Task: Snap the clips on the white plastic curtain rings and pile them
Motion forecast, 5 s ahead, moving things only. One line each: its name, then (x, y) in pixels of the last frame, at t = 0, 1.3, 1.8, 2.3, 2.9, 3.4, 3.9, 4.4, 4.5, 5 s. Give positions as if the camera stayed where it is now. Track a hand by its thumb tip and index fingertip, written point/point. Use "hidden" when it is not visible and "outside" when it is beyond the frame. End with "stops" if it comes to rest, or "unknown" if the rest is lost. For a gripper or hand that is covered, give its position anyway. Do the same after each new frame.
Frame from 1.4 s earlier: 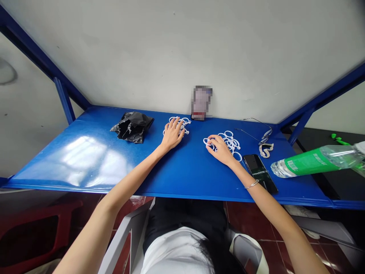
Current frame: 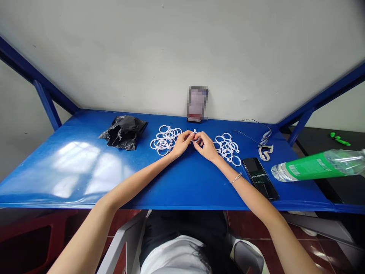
white plastic curtain ring: (194, 136) (194, 145) (194, 145) (195, 143) (178, 134) hidden hidden hidden hidden hidden
white plastic curtain ring: (204, 158) (204, 158) (204, 158) (204, 158) (204, 160) (200, 154) (197, 146) stops
left hand: (196, 133)/(195, 138) (194, 140)/(192, 147) (197, 134)/(187, 145) (195, 135)/(189, 145) (187, 138)/(186, 140) (197, 143)/(194, 143) (201, 142)/(197, 148) (199, 145)/(193, 149) (198, 145)/(192, 149) (196, 145)/(190, 149)
right hand: (195, 142)/(195, 140) (195, 140)/(198, 150) (195, 139)/(204, 148) (199, 139)/(202, 149) (205, 156)/(205, 155) (204, 151)/(203, 150) (199, 144)/(201, 143) (197, 142)/(202, 147) (197, 141)/(202, 147) (196, 145)/(203, 149)

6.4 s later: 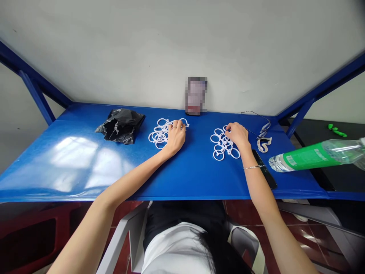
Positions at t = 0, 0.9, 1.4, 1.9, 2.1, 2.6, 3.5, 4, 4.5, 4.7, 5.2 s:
white plastic curtain ring: (227, 129) (198, 138) (194, 140) (192, 140) (193, 139) (195, 139) (194, 140) (194, 137) (190, 129) (185, 127) hidden
left hand: (182, 128)/(185, 128) (198, 137)/(199, 133) (196, 134)/(191, 138) (195, 133)/(191, 137) (195, 133)/(192, 136) (199, 135)/(186, 143) (197, 133)/(183, 142) (192, 129)/(182, 142) (192, 135)/(192, 138) (184, 132)/(186, 132) (191, 136)/(193, 128)
right hand: (228, 131)/(226, 130) (197, 134)/(197, 138) (195, 138)/(193, 139) (195, 139)/(194, 140) (196, 138)/(195, 140) (197, 135)/(196, 143) (195, 137)/(197, 141) (198, 135)/(197, 139) (214, 127)/(211, 128) (218, 131)/(220, 134) (214, 126)/(214, 129)

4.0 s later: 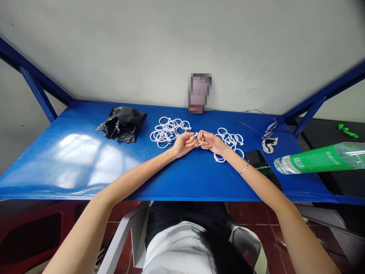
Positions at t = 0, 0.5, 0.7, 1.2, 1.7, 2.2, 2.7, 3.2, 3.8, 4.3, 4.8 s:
white plastic curtain ring: (197, 138) (192, 129) (187, 126) hidden hidden hidden hidden hidden hidden hidden hidden
white plastic curtain ring: (222, 132) (222, 132) (222, 131) (220, 126) (200, 141) (200, 139) (199, 141) (199, 141) (201, 141) (200, 139) (198, 133)
left hand: (195, 128)/(184, 141) (194, 134)/(195, 137) (187, 131)/(188, 131) (193, 135)/(195, 127) (202, 143)/(198, 139) (199, 136)/(195, 140) (204, 140)/(198, 139) (203, 137)/(195, 146) (204, 132)/(190, 144) (199, 131)/(187, 143) (199, 135)/(197, 142)
right hand: (201, 135)/(199, 139) (217, 126)/(215, 128) (221, 130)/(223, 133) (218, 125)/(218, 128) (199, 137)/(202, 143) (201, 135)/(201, 141) (199, 138)/(201, 144) (200, 138)/(200, 144) (201, 135)/(207, 142) (203, 130)/(210, 143) (210, 127)/(206, 127)

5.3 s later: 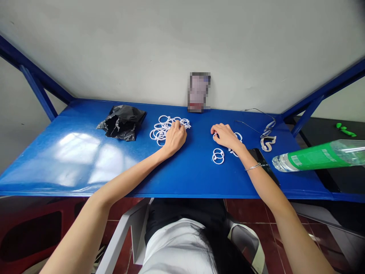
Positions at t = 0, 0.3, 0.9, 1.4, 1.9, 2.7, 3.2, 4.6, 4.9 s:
white plastic curtain ring: (217, 136) (208, 135) (202, 141) (198, 139) (198, 139) (198, 138) (197, 138) hidden hidden
white plastic curtain ring: (218, 158) (218, 158) (218, 158) (218, 158) (218, 158) (218, 158) (218, 158) (208, 150) (205, 150)
white plastic curtain ring: (218, 153) (218, 153) (218, 153) (218, 153) (218, 153) (218, 153) (218, 153) (207, 142) (212, 138)
left hand: (184, 129)/(183, 130) (195, 139)/(201, 134) (199, 141)/(200, 141) (200, 136)/(196, 142) (201, 136)/(194, 142) (201, 132)/(190, 140) (198, 128)/(185, 139) (205, 151)/(198, 147) (203, 146)/(200, 147)
right hand: (216, 134)/(212, 135) (208, 133)/(207, 133) (199, 136)/(197, 136) (198, 137)/(199, 140) (200, 135)/(200, 140) (200, 136)/(200, 140) (203, 134)/(203, 139) (206, 139)/(207, 139) (213, 135)/(211, 135)

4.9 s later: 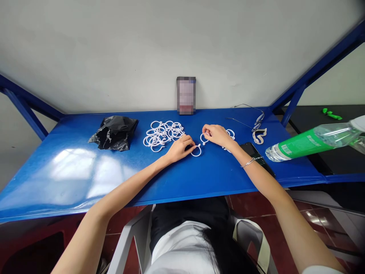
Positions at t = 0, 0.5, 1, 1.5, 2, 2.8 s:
white plastic curtain ring: (196, 151) (191, 140) (189, 141) (186, 141) (187, 141) (188, 135)
left hand: (196, 146)/(194, 148) (193, 139)/(189, 140) (191, 140)/(188, 145) (188, 139)/(181, 146) (190, 135)/(179, 144) (187, 134)/(183, 142)
right hand: (206, 134)/(204, 134) (192, 140)/(190, 140) (188, 140)/(192, 144) (188, 138)/(190, 145) (189, 136)/(193, 143) (192, 134)/(190, 137)

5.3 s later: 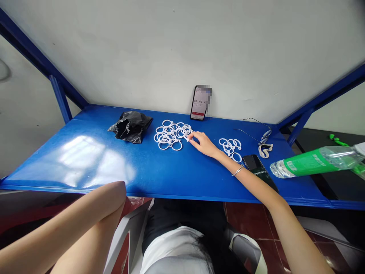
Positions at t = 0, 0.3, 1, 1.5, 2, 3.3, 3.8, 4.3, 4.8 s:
white plastic curtain ring: (188, 138) (199, 136) (202, 139) (203, 139) (202, 142) (187, 129) hidden hidden hidden
white plastic curtain ring: hidden hidden hidden hidden (223, 141) (222, 140) (205, 139) (201, 143) (202, 143)
right hand: (189, 140)/(188, 142) (202, 132)/(202, 134) (202, 133)/(203, 139) (205, 128)/(204, 140) (205, 130)/(206, 140) (224, 138)/(223, 137) (204, 135)/(207, 135) (200, 137)/(203, 144) (202, 136)/(206, 146)

